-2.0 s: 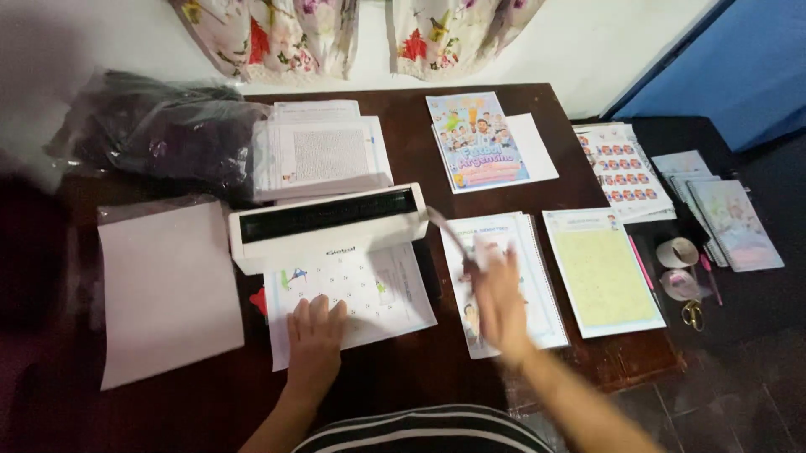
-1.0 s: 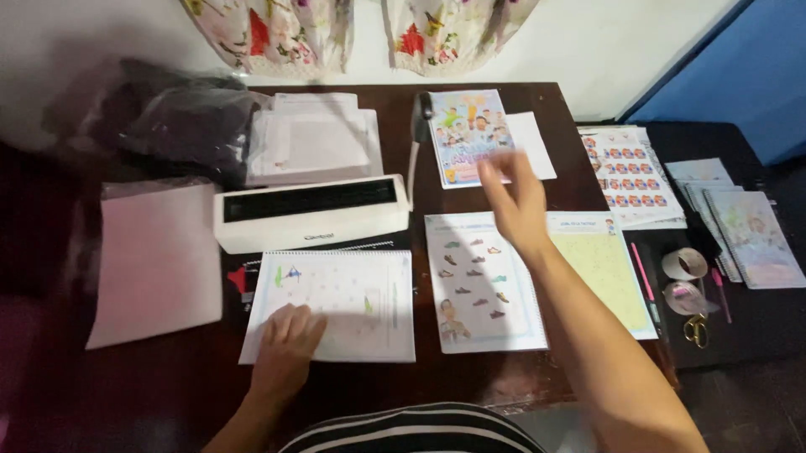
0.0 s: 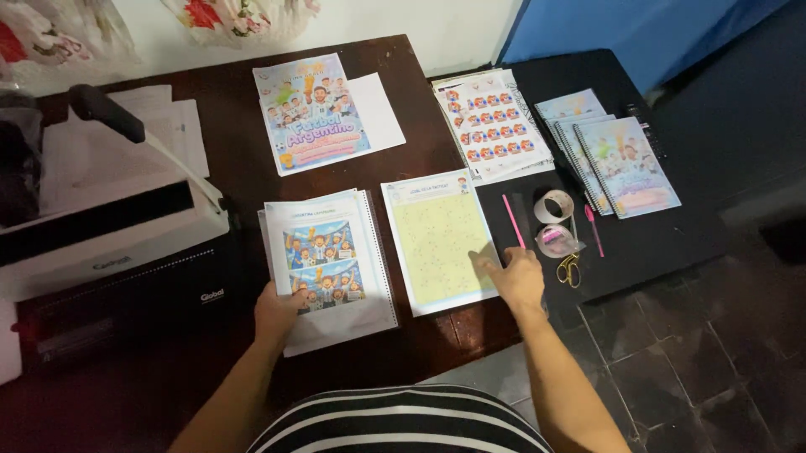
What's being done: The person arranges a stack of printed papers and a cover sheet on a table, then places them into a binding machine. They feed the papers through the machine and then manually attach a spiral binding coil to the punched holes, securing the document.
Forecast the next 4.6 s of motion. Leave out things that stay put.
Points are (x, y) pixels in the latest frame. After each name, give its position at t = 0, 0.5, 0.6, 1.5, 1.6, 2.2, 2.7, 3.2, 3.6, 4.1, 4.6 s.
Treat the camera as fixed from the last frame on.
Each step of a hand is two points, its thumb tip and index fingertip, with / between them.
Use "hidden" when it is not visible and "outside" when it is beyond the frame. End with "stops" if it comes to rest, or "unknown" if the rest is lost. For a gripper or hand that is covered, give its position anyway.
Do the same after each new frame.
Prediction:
batch of sheets with yellow puzzle page: (442, 243) (444, 242) (445, 240) (456, 194) (425, 179) (122, 232) (140, 250) (162, 310) (156, 291) (114, 299) (112, 307)
left hand: (305, 292)/(291, 286) (406, 293)/(396, 269) (427, 296)/(416, 273) (386, 282)/(380, 272) (367, 275)/(366, 264) (69, 258)/(56, 243) (117, 273)/(99, 256) (149, 336)/(119, 307) (129, 317)/(101, 296) (149, 342)/(122, 299) (142, 330)/(139, 298)
right hand: (484, 263)/(505, 254) (480, 265)/(503, 255) (482, 265)/(504, 255) (473, 253)/(476, 237) (429, 260)/(434, 240) (248, 218)/(246, 202) (239, 250)/(244, 238) (265, 284)/(289, 246) (260, 260)/(270, 238) (243, 266)/(253, 243) (202, 138)/(210, 124)

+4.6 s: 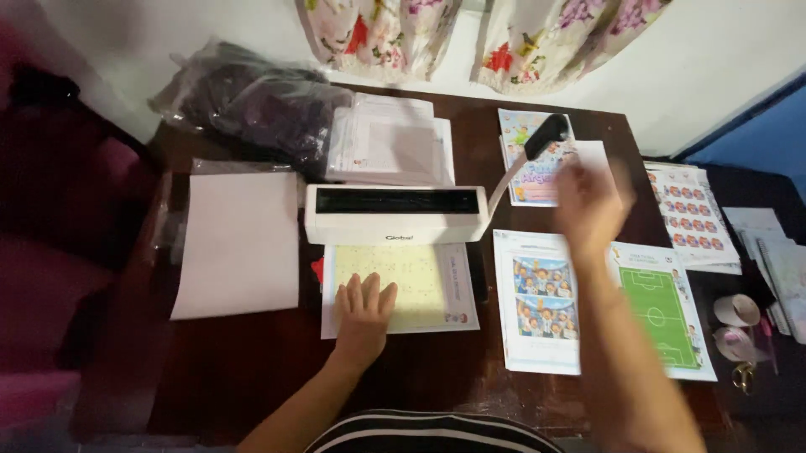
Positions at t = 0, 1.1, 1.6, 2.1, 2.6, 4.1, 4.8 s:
binding machine lever with black grip: (529, 152) (516, 276) (522, 157) (543, 165) stops
batch of sheets with yellow puzzle page: (399, 288) (396, 288) (397, 292) (466, 306) (531, 306) (555, 312) (555, 312)
batch of sheets with green soccer field page: (659, 312) (659, 312) (659, 312) (659, 312) (659, 312) (644, 320) (659, 320)
left hand: (377, 312)/(388, 283) (378, 313)/(386, 284) (375, 319)/(385, 287) (427, 334)/(428, 313) (499, 319)/(485, 300) (586, 340)/(569, 325) (597, 344)/(604, 319)
right hand: (549, 181)/(556, 171) (526, 313)/(532, 277) (527, 149)/(555, 111) (682, 356)/(696, 333) (704, 375)/(705, 363) (667, 336)/(676, 338) (680, 343)/(684, 337)

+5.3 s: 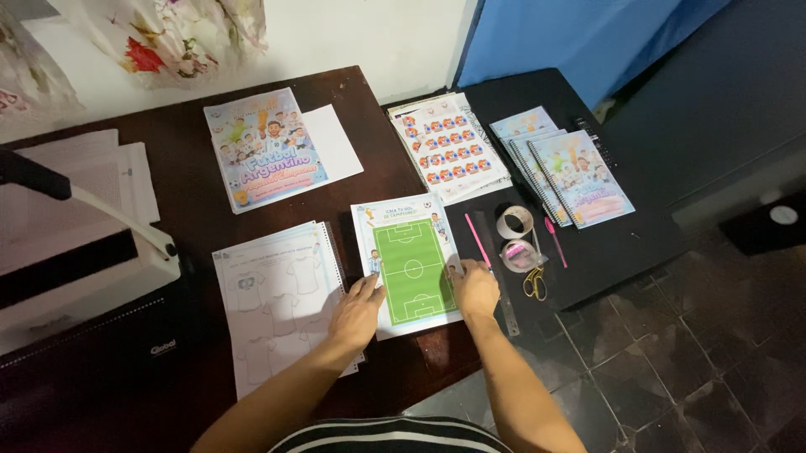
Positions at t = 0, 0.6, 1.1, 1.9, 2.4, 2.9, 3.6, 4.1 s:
batch of sheets with green soccer field page: (412, 266) (421, 212) (122, 300) (131, 304) (173, 356) (139, 344) (122, 349) (109, 355)
left hand: (373, 304)/(382, 287) (363, 307)/(357, 296) (38, 332)/(30, 316) (82, 338)/(71, 325) (136, 386)/(126, 375) (80, 395)/(46, 383) (126, 395)/(113, 361) (127, 391)/(120, 357)
right hand: (454, 270)/(462, 264) (450, 259)/(453, 255) (280, 262)/(283, 248) (231, 288)/(233, 280) (253, 335)/(272, 303) (241, 315)/(254, 288) (221, 320)/(234, 292) (208, 313)/(222, 293)

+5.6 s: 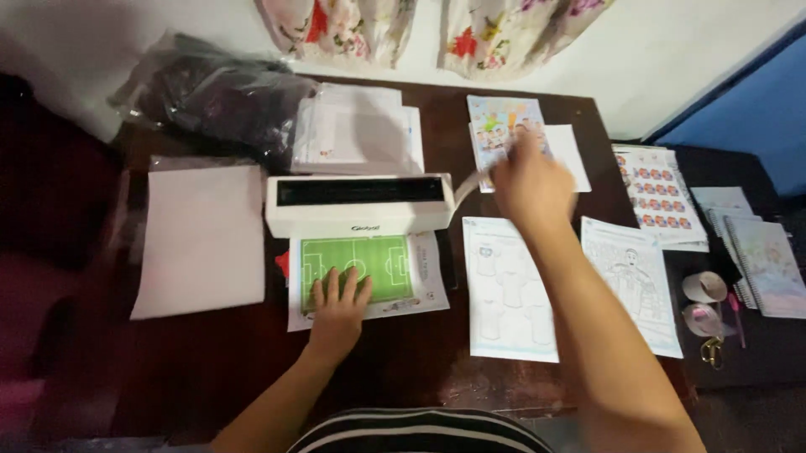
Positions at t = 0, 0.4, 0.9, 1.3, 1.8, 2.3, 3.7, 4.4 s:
binding machine lever with black grip: (489, 171) (485, 139) stops
batch of sheets with green soccer field page: (365, 274) (372, 290) (484, 263) (489, 281) (514, 288) stops
batch of sheets with footballer coloring page: (632, 283) (632, 283) (632, 283) (632, 283) (629, 292) (644, 287) (419, 241) (394, 291)
left hand: (356, 304)/(366, 277) (358, 325)/(369, 301) (458, 278)/(450, 269) (466, 288)/(445, 274) (581, 335)/(569, 303) (591, 340)/(575, 301) (360, 256)/(356, 243) (349, 307)/(335, 296)
right hand: (505, 158)/(515, 151) (536, 203)/(567, 176) (658, 346)/(669, 339) (640, 321)/(679, 320) (629, 324)/(666, 323) (680, 319)/(688, 325) (461, 269)/(460, 263) (466, 299)/(473, 280)

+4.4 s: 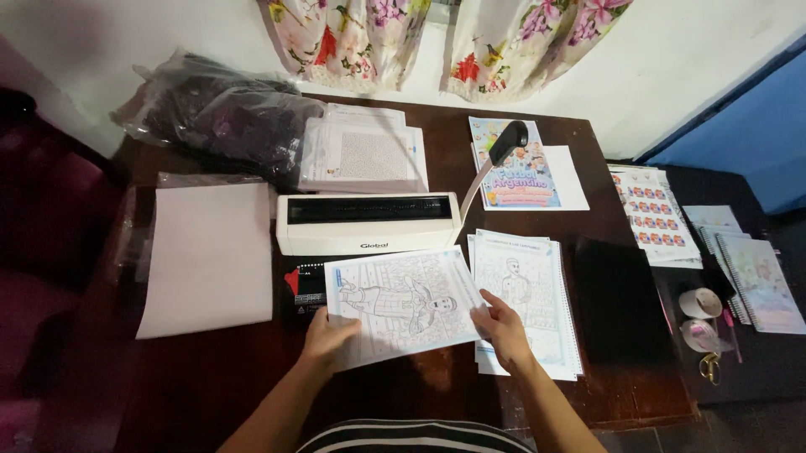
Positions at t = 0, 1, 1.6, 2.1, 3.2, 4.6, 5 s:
binding machine lever with black grip: (496, 156) (496, 156) (491, 150) (495, 247) (487, 160) (493, 162) (493, 162)
batch of sheets with footballer coloring page: (403, 305) (369, 290) (370, 291) (370, 290) (373, 301) (514, 315) hidden
black back cover sheet: (622, 302) (622, 302) (622, 302) (622, 302) (622, 302) (586, 279) (530, 306)
left hand: (358, 321)/(344, 310) (359, 322)/(363, 293) (365, 322)/(374, 290) (366, 320)/(374, 293) (362, 329)/(370, 305) (465, 318)/(442, 304) (481, 314)/(459, 306)
right hand: (474, 311)/(480, 292) (433, 301)/(436, 281) (493, 121)/(513, 93) (507, 276)/(505, 247) (494, 173)/(530, 128) (599, 339)/(598, 324) (505, 372)/(507, 357)

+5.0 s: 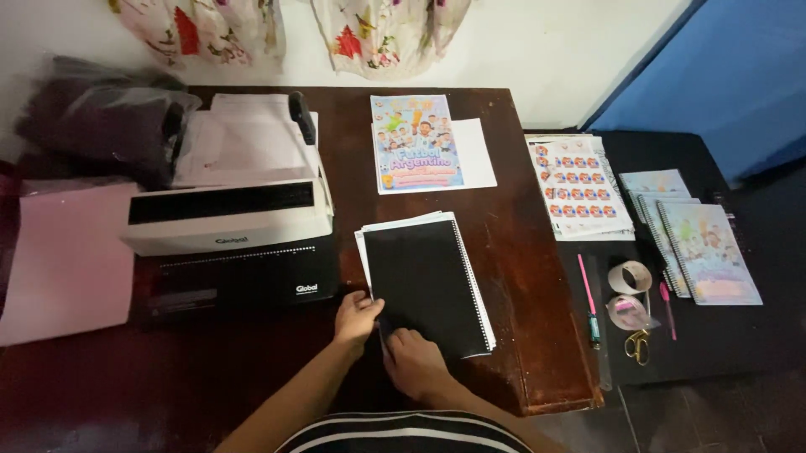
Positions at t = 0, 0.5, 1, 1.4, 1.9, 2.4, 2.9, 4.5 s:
stack of punched pages with colorful Fútbol Argentino cover: (426, 292) (432, 297) (439, 304) (463, 276) (469, 298) (468, 284) (470, 288) (473, 252)
left hand: (380, 300)/(364, 292) (396, 250)/(383, 209) (384, 258)/(378, 245) (361, 243)/(378, 249) (414, 282)/(407, 259) (408, 267)/(402, 253) (402, 244)/(403, 238) (407, 257)/(403, 238)
right hand: (386, 359)/(391, 343) (462, 378)/(471, 350) (470, 380)/(467, 338) (533, 309)/(529, 300) (512, 313)/(517, 298) (515, 308)/(519, 300) (512, 305)/(520, 291) (519, 295)/(519, 282)

